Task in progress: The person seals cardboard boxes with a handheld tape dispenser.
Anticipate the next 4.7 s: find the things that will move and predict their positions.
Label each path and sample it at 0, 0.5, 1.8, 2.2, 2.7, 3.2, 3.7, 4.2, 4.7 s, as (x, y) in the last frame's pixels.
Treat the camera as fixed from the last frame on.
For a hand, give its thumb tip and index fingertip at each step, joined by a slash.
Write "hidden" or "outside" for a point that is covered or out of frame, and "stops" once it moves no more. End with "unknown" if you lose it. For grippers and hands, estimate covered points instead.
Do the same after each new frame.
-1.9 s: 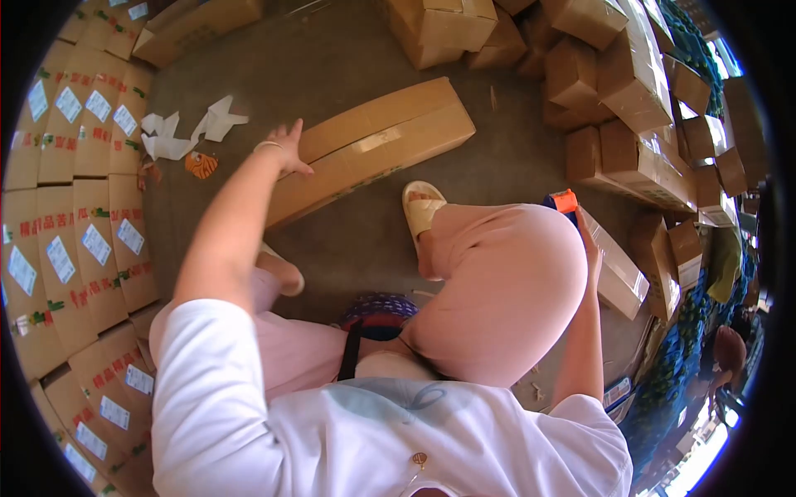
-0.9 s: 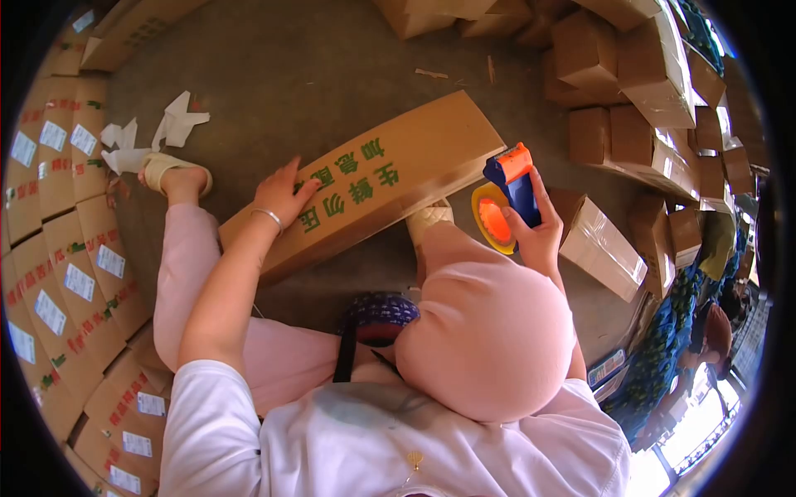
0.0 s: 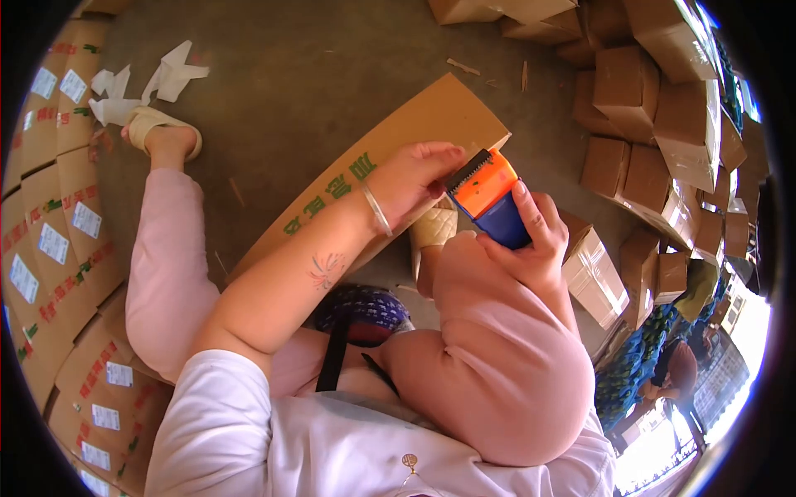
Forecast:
orange and blue tape dispenser: (491, 201) (482, 207) (419, 134) (356, 64) (408, 128) (378, 101) (476, 168) (610, 230) (677, 414)
long cardboard box with green lettering: (367, 186) (367, 186) (317, 141) (280, 112) (287, 90) (290, 91) (289, 132) (308, 185) (269, 163)
left hand: (456, 144)/(466, 168) (387, 66)/(375, 83) (332, 147)/(313, 76) (314, 137)/(294, 60) (297, 124)/(281, 48) (295, 129)/(281, 50) (337, 163)/(328, 94) (278, 258)/(232, 194) (276, 231)/(227, 181)
right hand: (482, 236)/(509, 182) (480, 243)/(501, 184) (414, 163)/(430, 109) (350, 84)/(360, 35) (404, 158)/(417, 113) (372, 114)/(382, 81) (470, 155)/(486, 126) (618, 233)/(658, 192) unknown

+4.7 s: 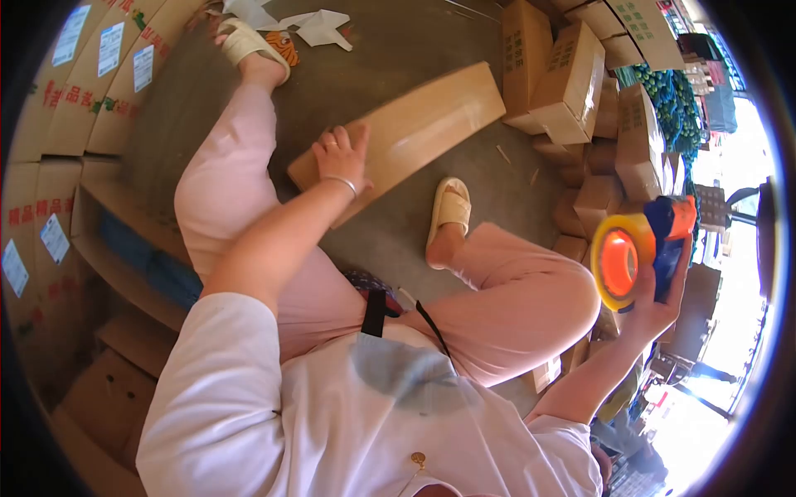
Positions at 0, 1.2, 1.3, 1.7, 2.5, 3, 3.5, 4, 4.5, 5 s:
orange and blue tape dispenser: (644, 251) (406, 216) (415, 233) (406, 225) (371, 176) (336, 125) (345, 154) (340, 150) (374, 181) (503, 160)
long cardboard box with green lettering: (404, 134) (414, 165) (414, 165) (418, 161) (389, 123) (370, 77) (368, 81) (366, 82) (379, 85) (407, 122)
left hand: (362, 185)/(361, 125) (363, 144)/(355, 151) (343, 131)/(335, 136) (322, 173)/(318, 170) (318, 188)/(303, 136) (298, 160)/(277, 94) (287, 154)/(272, 87) (290, 153)/(272, 88) (299, 165)/(291, 97) (342, 178)/(335, 136)
right hand: (641, 259)/(676, 237) (404, 244)/(421, 199) (410, 258)/(426, 218) (403, 250)/(417, 210) (365, 202)/(379, 161) (329, 147)/(345, 112) (342, 179)/(351, 144) (338, 169)/(348, 140) (363, 171)/(371, 163) (515, 142)/(516, 132)

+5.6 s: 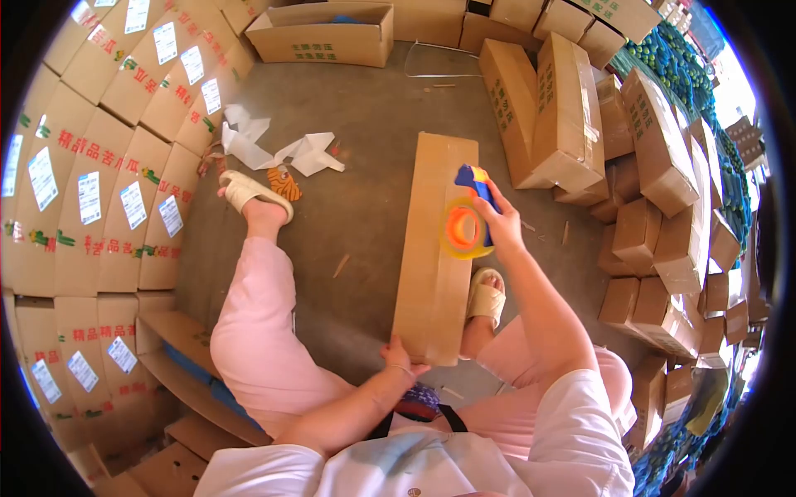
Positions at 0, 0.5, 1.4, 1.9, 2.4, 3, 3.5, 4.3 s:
orange and blue tape dispenser: (470, 214) (576, 234) (520, 244) (484, 237) (376, 233) (315, 198) (335, 234) (278, 264)
long cardboard box with green lettering: (435, 248) (456, 114) (441, 114) stops
long cardboard box with green lettering: (199, 379) (199, 379) (202, 351) (292, 259) (295, 277) (298, 272) (287, 279) (312, 254)
left hand: (391, 331)/(399, 336) (472, 165)/(471, 155) (272, 322)/(270, 323) (329, 298)/(329, 276) (210, 318)/(198, 322) (265, 305)/(242, 289) (216, 308)/(227, 302) (299, 298)/(264, 261)
right hand: (476, 201)/(487, 185) (602, 225)/(604, 178) (550, 251)/(559, 169) (488, 250)/(491, 189) (394, 246)/(371, 222) (332, 215)/(302, 184) (345, 248)/(330, 218) (301, 279)/(265, 253)

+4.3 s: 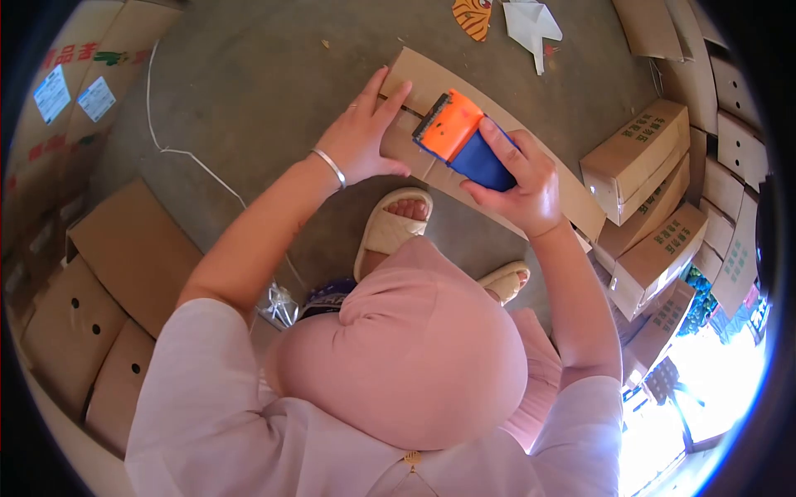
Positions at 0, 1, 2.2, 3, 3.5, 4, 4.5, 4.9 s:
orange and blue tape dispenser: (466, 143) (444, 125) (459, 141) (580, 231) (529, 203) (533, 204) (554, 216) (583, 243)
long cardboard box with green lettering: (485, 152) (487, 147) (478, 145) (503, 175) (457, 161) (454, 158) (470, 156) (471, 161)
left hand: (398, 160)/(405, 81) (396, 164)/(401, 89) (387, 81)/(369, 73) (525, 143)/(533, 109) (455, 117)/(453, 91) (470, 125)/(464, 93) (489, 122)/(482, 95) (488, 124)/(472, 101)
right hand: (467, 185)/(478, 120) (457, 171)/(456, 102) (464, 180)/(462, 119) (578, 255)/(585, 216) (531, 232)/(536, 190) (534, 233)/(537, 191) (557, 243)/(562, 199) (580, 269)/(587, 232)

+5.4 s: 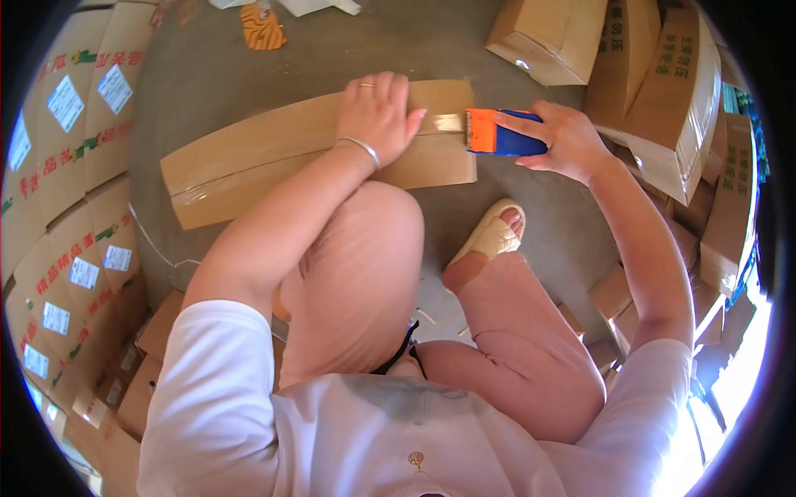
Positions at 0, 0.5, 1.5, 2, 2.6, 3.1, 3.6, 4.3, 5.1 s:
orange and blue tape dispenser: (504, 133) (481, 122) (634, 334) outside outside (422, 359) (484, 214) (371, 66) (359, 42)
long cardboard box with green lettering: (317, 149) (351, 142) (371, 157) (372, 171) (349, 222) (304, 307) (397, 182) (334, 135) (282, 85)
left hand: (408, 109)/(391, 81) (414, 113)/(402, 80) (248, 227)/(243, 190) (286, 236)/(250, 171) (321, 292)/(334, 248) (417, 284)/(408, 288) (414, 88)/(404, 87) (323, 92)/(309, 67) (290, 113)/(256, 29)
right hand: (528, 161)/(499, 117) (489, 141)/(472, 116) (617, 339)/(668, 335) outside outside (418, 369)/(442, 374) (475, 237)/(499, 200) (354, 79)/(383, 35) (348, 70)/(370, 14)

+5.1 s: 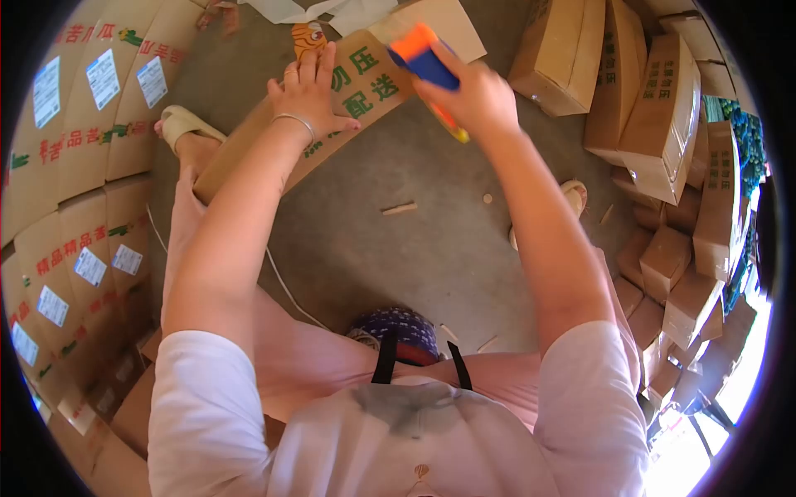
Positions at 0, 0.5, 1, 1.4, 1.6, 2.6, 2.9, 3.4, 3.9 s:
orange and blue tape dispenser: (427, 68) (418, 92) (475, 193) (406, 139) (400, 108) (339, 269) (383, 268) (261, 184) (257, 174)
long cardboard box with green lettering: (342, 99) (343, 80) (349, 127) (340, 136) (326, 134) (352, 193) (394, 159) (316, 139) (290, 120)
left hand: (349, 124)/(331, 43) (325, 98)/(312, 26) (361, 153)/(369, 101) (288, 237)/(242, 174) (293, 234)/(244, 168) (306, 197)/(311, 207) (315, 181)/(319, 178) (283, 238)/(255, 197) (257, 214)/(228, 163)
right hand: (418, 89)/(435, 47) (411, 100)/(423, 74) (482, 178)/(493, 163) (410, 124)/(440, 100) (380, 104)/(429, 64) (350, 297)/(343, 251) (385, 291)/(386, 253) (248, 198)/(265, 161) (254, 199)/(259, 149)

